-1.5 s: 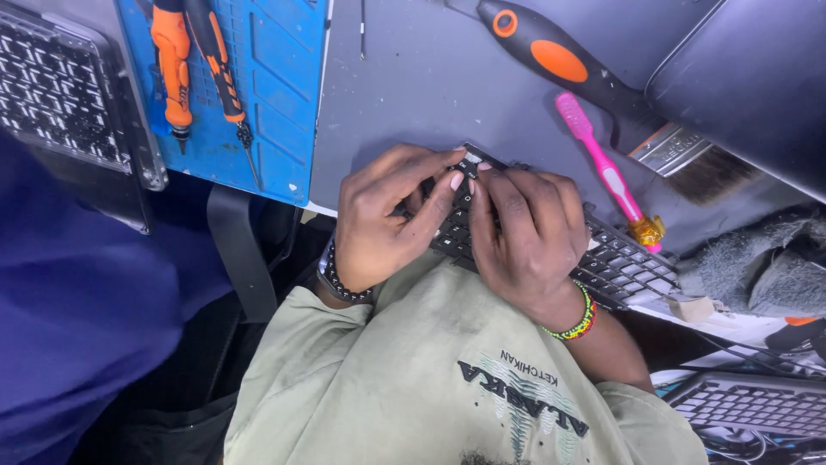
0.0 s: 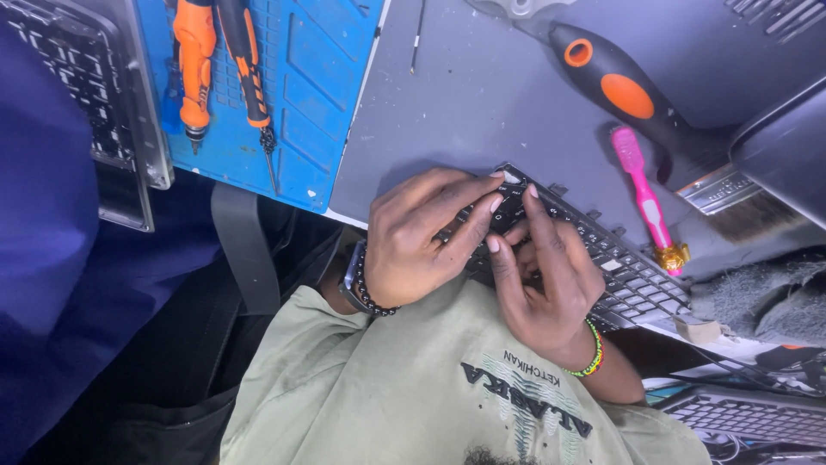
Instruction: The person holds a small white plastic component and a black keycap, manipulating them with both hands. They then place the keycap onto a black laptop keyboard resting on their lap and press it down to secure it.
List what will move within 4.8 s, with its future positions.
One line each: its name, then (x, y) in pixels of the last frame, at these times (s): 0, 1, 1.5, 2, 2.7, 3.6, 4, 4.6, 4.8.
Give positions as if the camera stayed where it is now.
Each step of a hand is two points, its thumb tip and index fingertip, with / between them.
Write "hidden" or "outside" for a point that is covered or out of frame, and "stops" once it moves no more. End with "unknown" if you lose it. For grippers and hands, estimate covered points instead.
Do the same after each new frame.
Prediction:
black laptop keyboard: (568, 258) (562, 240) (558, 232) (555, 232) (551, 231) stops
left hand: (497, 194)/(506, 175) (485, 182)/(501, 170) (483, 179)/(499, 164) (485, 178)/(498, 164) (485, 174)/(494, 164) (493, 177)/(500, 162) (484, 184)/(491, 156) (495, 180)/(496, 154) (493, 178)/(496, 154)

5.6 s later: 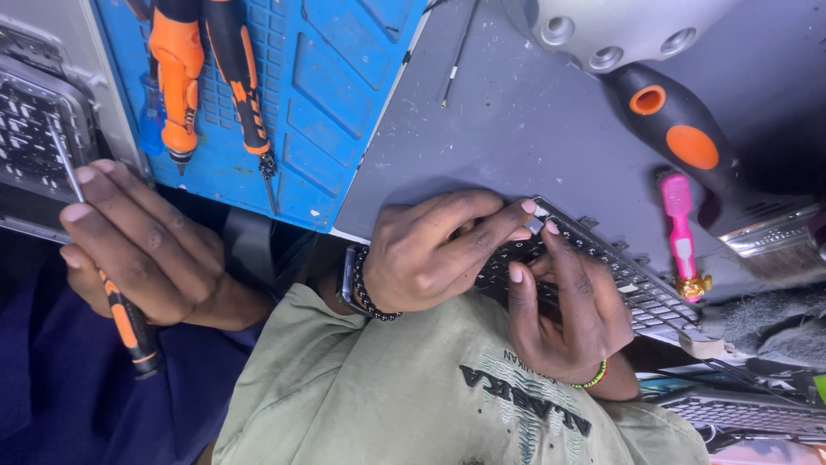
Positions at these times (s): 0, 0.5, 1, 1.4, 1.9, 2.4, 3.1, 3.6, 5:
black laptop keyboard: (586, 279) (586, 279) (593, 289) (591, 302) (586, 325) (581, 331) (580, 337) (578, 332) (585, 355)
left hand: (525, 223)/(533, 201) (527, 227)/(533, 205) (526, 226)/(538, 209) (525, 226)/(540, 211) (523, 239)/(531, 222) (519, 256)/(530, 244) (522, 275)/(529, 262) (524, 264)/(532, 250) (525, 278)/(534, 266)
right hand: (524, 261)/(554, 233) (531, 258)/(555, 232) (546, 239)/(563, 234) (546, 236)/(555, 241) (555, 245)/(553, 231) (547, 247)/(543, 237) (538, 253)/(541, 233) (537, 274)/(537, 234) (613, 351)/(623, 328)

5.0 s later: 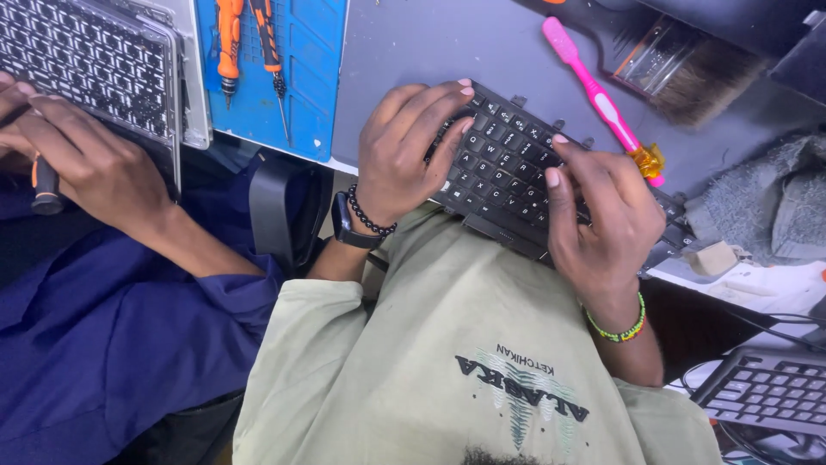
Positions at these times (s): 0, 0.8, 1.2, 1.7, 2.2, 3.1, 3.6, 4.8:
black laptop keyboard: (538, 183) (540, 180) (549, 174) (559, 185) (575, 173) (566, 178) (557, 184) (556, 190)
small black keycap with pale underside: hidden hidden hidden hidden hidden (486, 137) (471, 166) (535, 229)
left hand: (467, 114)/(469, 95) (459, 161)/(442, 124) (467, 210)/(425, 167) (433, 200)/(424, 180) (418, 184)/(417, 165) (415, 192)/(419, 170) (452, 189)/(455, 168) (528, 259)/(535, 248)
right hand: (558, 166)/(561, 143) (663, 262)/(685, 242) (623, 297)/(675, 285) (510, 217)/(521, 205) (492, 138)/(490, 126) (500, 137)/(492, 135) (496, 167)/(491, 155) (548, 216)/(552, 191)

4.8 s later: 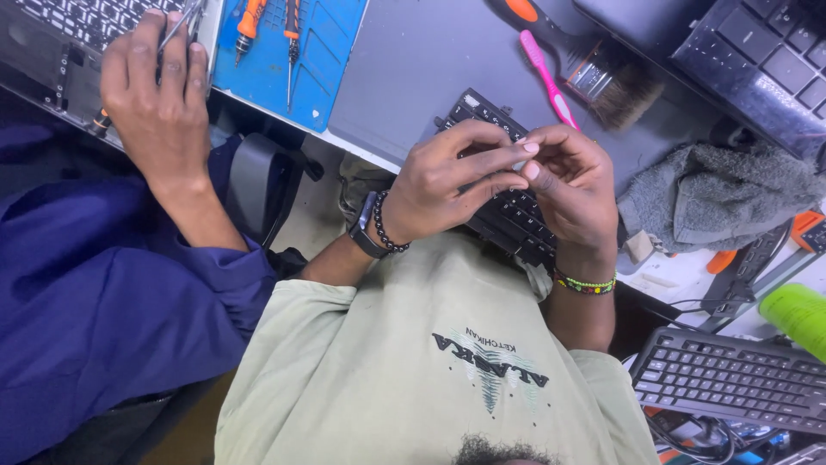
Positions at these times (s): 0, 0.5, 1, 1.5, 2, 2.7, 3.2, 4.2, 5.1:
small black keycap with pale underside: (521, 161) (526, 172) (537, 223) (568, 282) (574, 297) (585, 293) (594, 287) (592, 290) (591, 301)
left hand: (521, 173)/(532, 150) (515, 187)/(526, 166) (530, 243)/(534, 215) (575, 300)/(564, 258) (588, 318)/(570, 274) (589, 308)/(575, 271) (595, 303)/(587, 264) (589, 303)/(584, 267) (581, 314)/(587, 289)
right hand: (526, 165)/(529, 145) (536, 179)/(530, 158) (544, 225)/(536, 202) (573, 277)/(553, 262) (576, 287)/(554, 275) (592, 291)/(563, 274) (603, 284)/(582, 269) (602, 289)/(588, 270) (603, 305)/(594, 285)

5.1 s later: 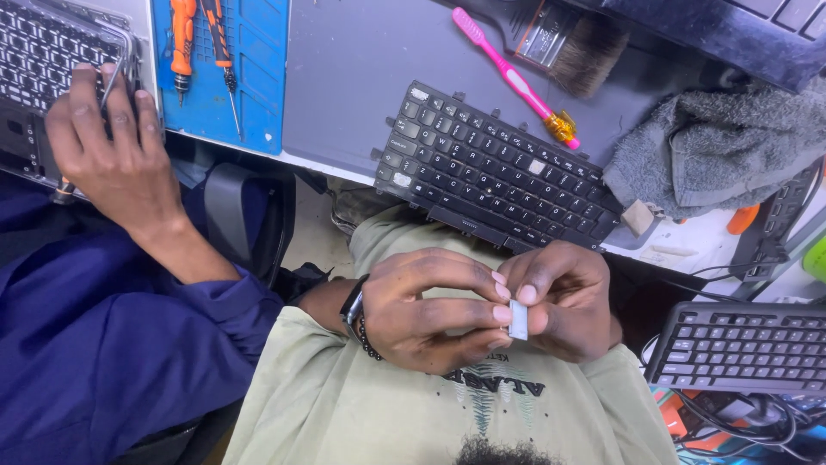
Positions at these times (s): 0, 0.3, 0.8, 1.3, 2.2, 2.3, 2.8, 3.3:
small black keycap with pale underside: (518, 320) (519, 321) (520, 325) (521, 326) (519, 326) (517, 326) (497, 291) hidden
left hand: (503, 338)/(502, 312) (502, 339)/(501, 314) (503, 341)/(502, 317) (504, 343)/(504, 320) (506, 348)/(504, 316) (506, 348)/(503, 316) (477, 304)/(478, 285) (395, 271)/(415, 262)
right hand: (534, 322)/(531, 298) (535, 313)/(529, 298) (531, 316)/(531, 299) (534, 319)/(534, 302) (529, 316)/(537, 306) (528, 316)/(535, 306) (521, 288)/(523, 271) (470, 245)/(482, 226)

